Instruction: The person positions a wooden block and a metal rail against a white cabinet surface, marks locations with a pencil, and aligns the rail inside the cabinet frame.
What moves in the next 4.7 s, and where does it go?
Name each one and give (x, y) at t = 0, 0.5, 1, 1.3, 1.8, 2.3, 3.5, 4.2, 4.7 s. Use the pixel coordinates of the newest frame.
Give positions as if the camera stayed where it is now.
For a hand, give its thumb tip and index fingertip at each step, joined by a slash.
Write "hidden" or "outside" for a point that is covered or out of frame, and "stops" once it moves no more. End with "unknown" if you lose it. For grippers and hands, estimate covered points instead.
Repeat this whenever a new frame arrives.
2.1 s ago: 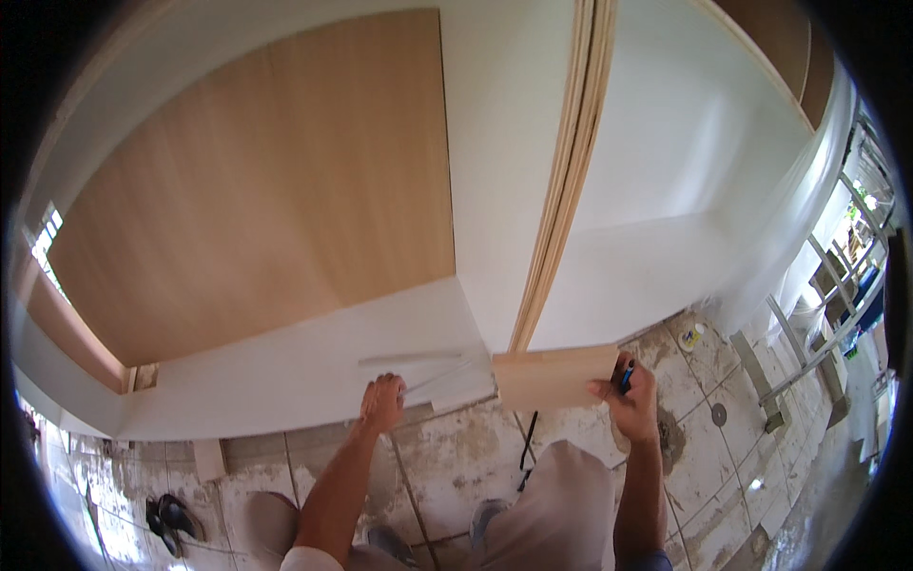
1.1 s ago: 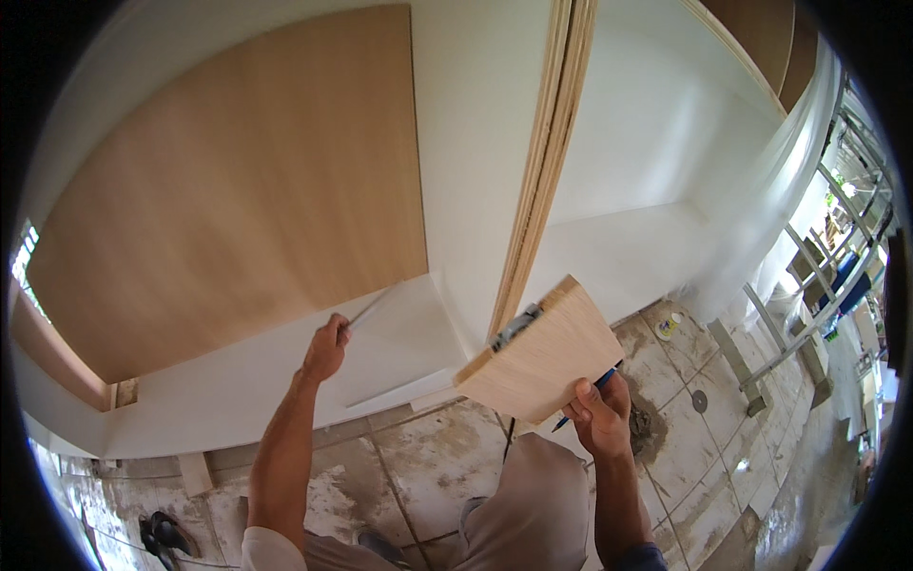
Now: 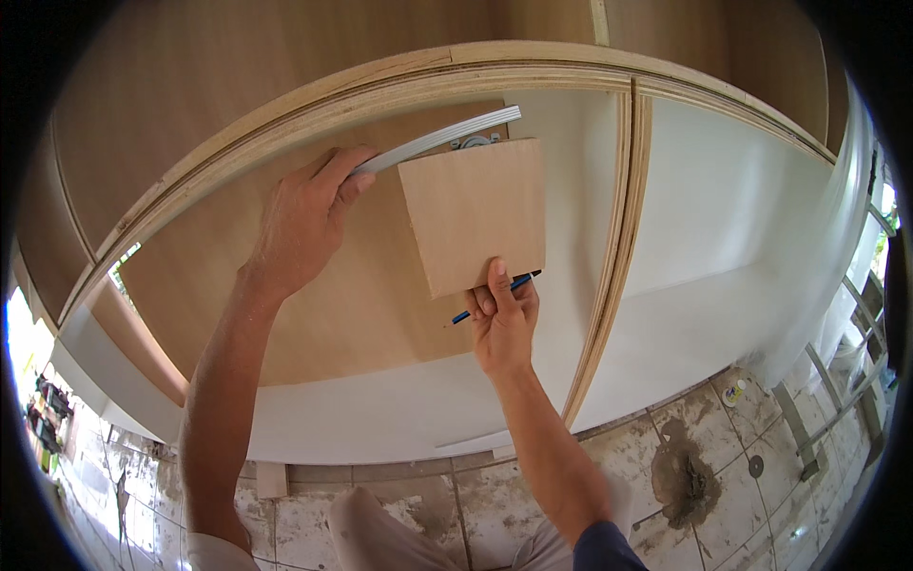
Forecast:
square wooden block with roller: (475, 216) (483, 211) (491, 207) (506, 202) (513, 197) (515, 186) stops
grooved metal rail: (411, 148) (440, 123) (459, 125) (472, 119) (470, 112) (474, 101) (460, 101) stops
blue pencil: (494, 298) (505, 295) (517, 296) (528, 293) (536, 287) (535, 278) stops
left hand: (367, 178)/(371, 160) (376, 152)/(385, 130) (396, 156)/(406, 130) (389, 155)/(421, 122) (373, 140)/(428, 110) (378, 137)/(424, 111) (434, 94)/(434, 91) (436, 91)/(442, 92) (425, 92)/(444, 92)
right hand: (501, 257)/(498, 283) (510, 258)/(504, 284) (521, 260)/(517, 278) (537, 251)/(530, 275) (546, 251)/(541, 270) (546, 241)/(539, 255) stops

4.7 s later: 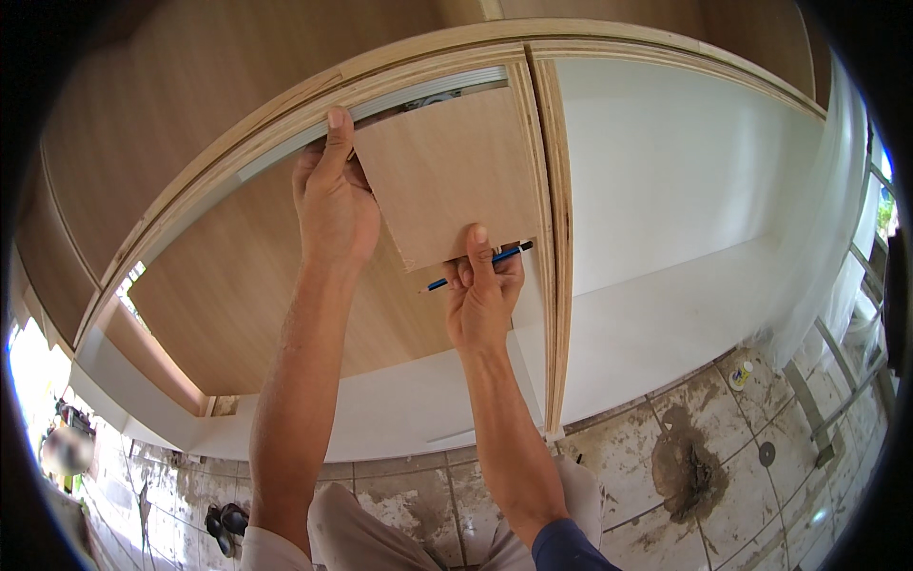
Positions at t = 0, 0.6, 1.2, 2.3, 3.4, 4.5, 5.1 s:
grooved metal rail: (368, 108) (367, 108) (368, 107) (367, 105) (359, 98) (383, 89) (383, 89)
blue pencil: (478, 267) (478, 266) (477, 266) (476, 264) (631, 106) (618, 96) (617, 95)
left hand: (331, 110)/(358, 103) (326, 115)/(354, 107) (325, 114)/(356, 104) (437, 186)/(428, 169) (442, 174)/(441, 144) stops
right hand: (483, 227)/(483, 243) (483, 228)/(483, 245) (483, 227)/(485, 242) (486, 225)/(487, 240) (557, 104)/(582, 106) (550, 92)/(584, 88) (551, 91)/(588, 87)

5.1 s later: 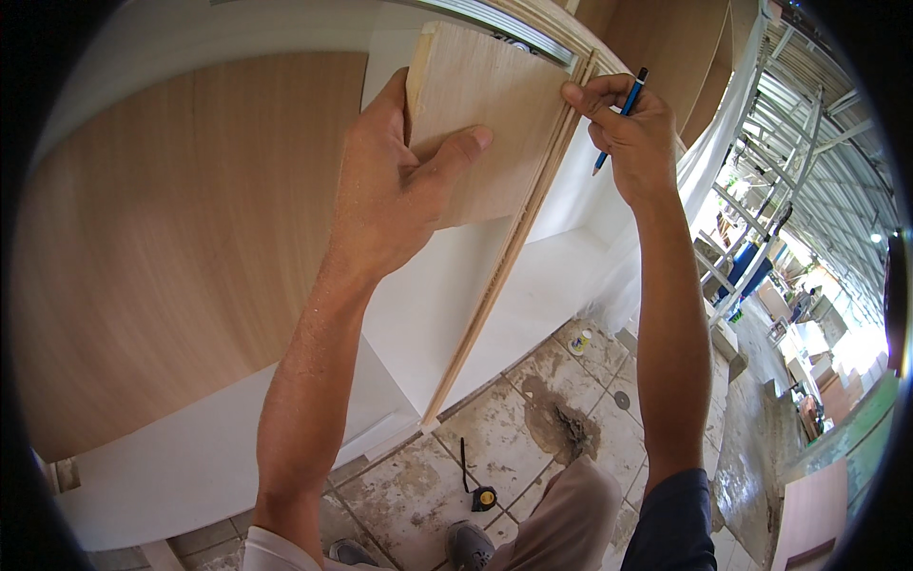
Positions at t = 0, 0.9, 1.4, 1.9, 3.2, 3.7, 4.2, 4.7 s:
grooved metal rail: (445, 6) outside (419, 1) outside stops
blue pencil: (621, 120) (644, 119) (671, 103) (697, 179) (557, 167) (553, 190) (556, 190) (564, 192)
right hand: (566, 93)/(587, 101) (574, 70)/(585, 62) (662, 57)/(633, 44) (754, 173)/(696, 137) (554, 170)/(560, 94) (549, 193)/(547, 117) (544, 189)/(547, 117) (541, 179)/(558, 110)

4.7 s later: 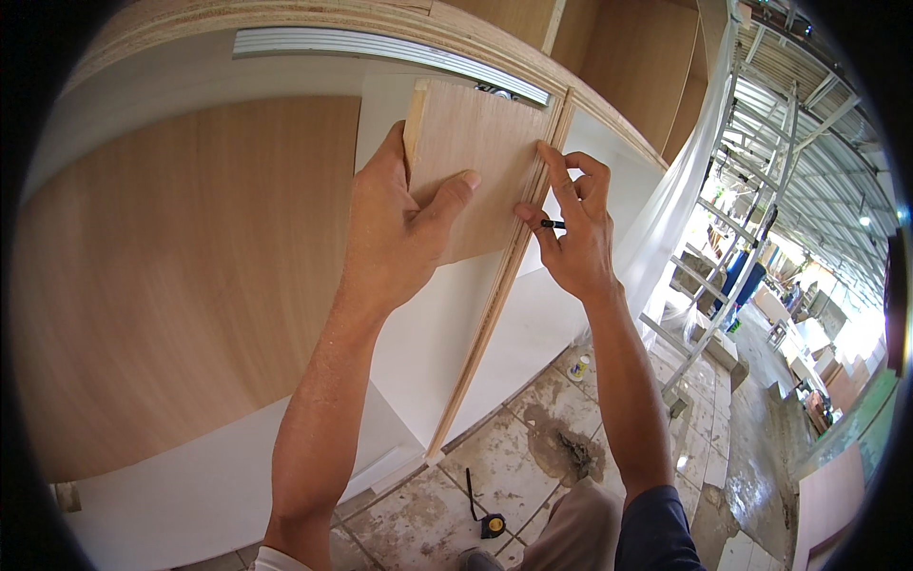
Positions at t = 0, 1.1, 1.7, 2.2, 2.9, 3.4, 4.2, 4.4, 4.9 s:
blue pencil: (551, 224) (501, 140) (578, 157) (593, 153) (567, 149) (586, 158) (584, 159) (584, 159) (643, 203)
right hand: (529, 213)/(541, 146) (478, 146)/(476, 108) (568, 143)/(561, 128) (585, 134)/(572, 121) (555, 124)/(541, 110) (578, 142)/(573, 128) (573, 144)/(569, 130) (573, 145)/(571, 130) (637, 147)/(623, 134)

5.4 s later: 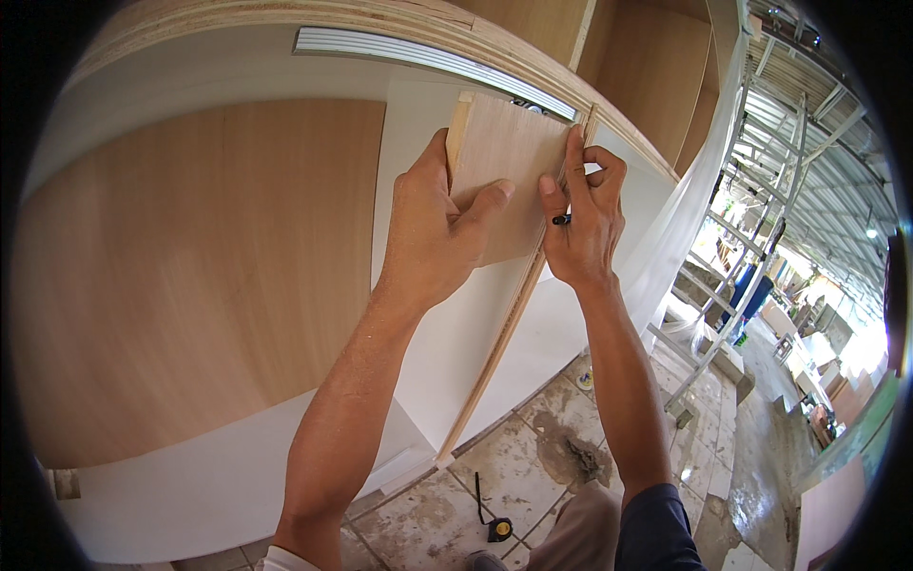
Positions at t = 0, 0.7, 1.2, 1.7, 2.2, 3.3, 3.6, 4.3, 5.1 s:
square wooden block with roller: (506, 174) (506, 176) (506, 176) (506, 177) (504, 176) (495, 178) (510, 175) (503, 181) (446, 271)
grooved metal rail: (449, 63) (445, 60) (444, 57) (444, 58) (440, 56) (432, 54) (448, 56) (440, 76) (408, 195)
blue pencil: (564, 220) (569, 249) (595, 250) (607, 180) (591, 168) (547, 151) (620, 167) (593, 306) (477, 251)
left hand: (511, 183)/(492, 146) (512, 183)/(490, 146) (503, 181)/(488, 149) (503, 182)/(492, 154) (505, 184)/(492, 153) (499, 181)/(488, 151) (513, 179)/(498, 146) (507, 188)/(486, 157) (442, 285)/(431, 252)
right hand: (543, 178)/(571, 131) (524, 241)/(556, 168) (549, 226)/(574, 169) (622, 165)/(596, 148) (587, 146)/(572, 137) (542, 115)/(517, 111) (621, 141)/(596, 136) (609, 287)/(578, 283) (465, 214)/(437, 166)

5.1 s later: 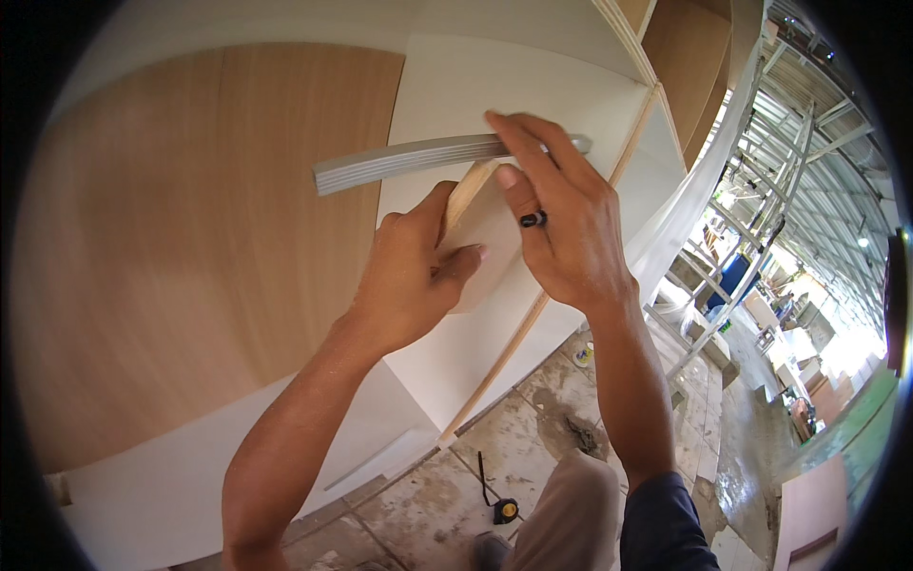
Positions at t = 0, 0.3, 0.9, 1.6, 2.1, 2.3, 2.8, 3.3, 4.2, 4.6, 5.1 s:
square wooden block with roller: (485, 240) (438, 266) (421, 294) (403, 329) (386, 340) (394, 347) (422, 323) (432, 271) (293, 371) (275, 443) (268, 444)
grooved metal rail: (451, 150) (430, 163) (449, 231) (423, 257) (433, 300) (431, 306) (449, 262) (459, 178) (422, 103) (407, 107) (468, 65)
blue pencil: (534, 220) (514, 232) (543, 269) (521, 301) (496, 323) (497, 323) (501, 317) (555, 275) (444, 183) (424, 204) (449, 167)
left hand: (481, 255)/(466, 218) (434, 282)/(432, 241) (409, 312)/(419, 267) (386, 344)/(402, 305) (379, 352)/(388, 315) (387, 359)/(394, 324) (413, 334)/(417, 289) (422, 286)/(416, 236) (279, 359)/(278, 348) (259, 434)/(255, 430) (259, 439)/(243, 438)
right hand: (520, 178)/(497, 119) (466, 204)/(461, 166) (473, 275)/(482, 248) (445, 310)/(455, 293) (437, 335)/(443, 326) (442, 340)/(445, 331) (482, 304)/(474, 262) (515, 221)/(512, 190) (465, 160)/(468, 102) (442, 150)/(458, 95) (466, 105)/(508, 59)

